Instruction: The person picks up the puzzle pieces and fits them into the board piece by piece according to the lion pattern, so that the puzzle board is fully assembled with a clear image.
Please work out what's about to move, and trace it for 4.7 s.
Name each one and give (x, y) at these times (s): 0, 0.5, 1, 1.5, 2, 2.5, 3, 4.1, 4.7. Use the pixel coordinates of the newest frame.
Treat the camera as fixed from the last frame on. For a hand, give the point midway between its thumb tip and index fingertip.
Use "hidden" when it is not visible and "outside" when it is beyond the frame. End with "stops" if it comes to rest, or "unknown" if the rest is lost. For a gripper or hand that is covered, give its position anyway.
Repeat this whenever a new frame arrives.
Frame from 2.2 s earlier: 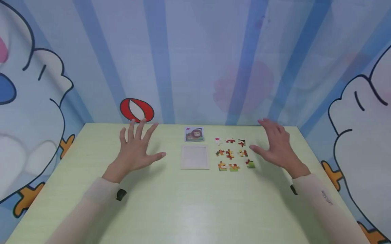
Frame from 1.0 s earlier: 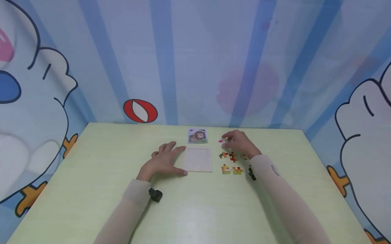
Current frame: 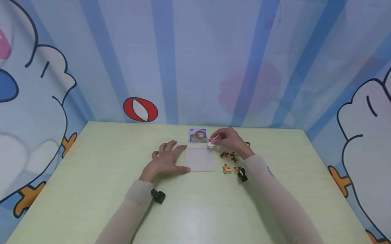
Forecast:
white puzzle piece with pink spot: (211, 143) (196, 150) (192, 152) stops
white puzzle piece with red arc: (235, 143) (235, 143) (235, 143) (235, 143) (235, 143) (235, 143) hidden (234, 143) (227, 140)
right hand: (209, 139) (196, 145) (192, 146) (192, 147) (192, 147) (194, 143) (217, 134) (231, 140) (226, 137)

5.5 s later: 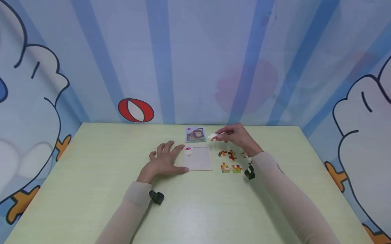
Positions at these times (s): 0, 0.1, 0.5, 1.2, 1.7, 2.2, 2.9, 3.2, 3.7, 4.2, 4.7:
white puzzle piece with red arc: (214, 138) (211, 138) (204, 140) (197, 150) stops
right hand: (214, 134) (212, 135) (206, 137) (198, 145) (198, 146) (198, 146) (199, 147) (199, 146) (198, 146) (202, 141) (212, 135)

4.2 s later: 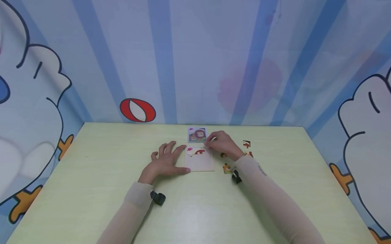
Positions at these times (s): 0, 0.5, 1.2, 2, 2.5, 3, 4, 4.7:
puzzle piece with dark corner and red patch: (247, 144) (247, 144) (247, 144) (247, 144) (247, 143) (247, 143) (242, 143) (226, 143)
right hand: (204, 142) (215, 135) (229, 130) (243, 136) (242, 141) (242, 142) (239, 139) (224, 138)

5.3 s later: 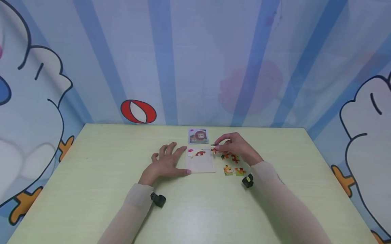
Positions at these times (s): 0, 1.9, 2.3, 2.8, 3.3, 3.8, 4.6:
puzzle piece with dark corner and red patch: (215, 148) (206, 153) stops
green and orange puzzle piece: (225, 156) (225, 156) (225, 156) (225, 156) (225, 156) (225, 155) (219, 147)
right hand: (213, 144) (205, 149) (205, 149) (213, 140) (222, 146) (222, 152) (218, 144)

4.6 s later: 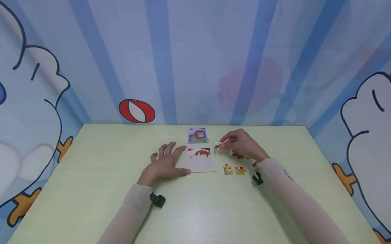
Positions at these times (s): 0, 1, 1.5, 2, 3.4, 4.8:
green and orange puzzle piece: (219, 146) (200, 154) (193, 158) stops
right hand: (218, 143) (201, 148) (194, 152) (193, 153) (194, 153) (230, 146)

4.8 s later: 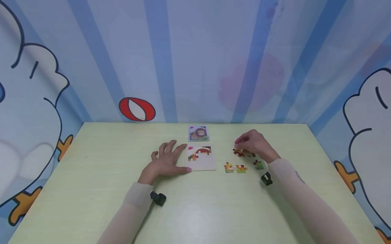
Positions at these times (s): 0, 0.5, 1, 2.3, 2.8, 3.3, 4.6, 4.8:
red and yellow puzzle piece: (238, 152) (238, 152) (238, 153) (221, 147) (207, 151) (201, 155) stops
right hand: (231, 144) (233, 148) (234, 150) (218, 141) (205, 145) (201, 150) stops

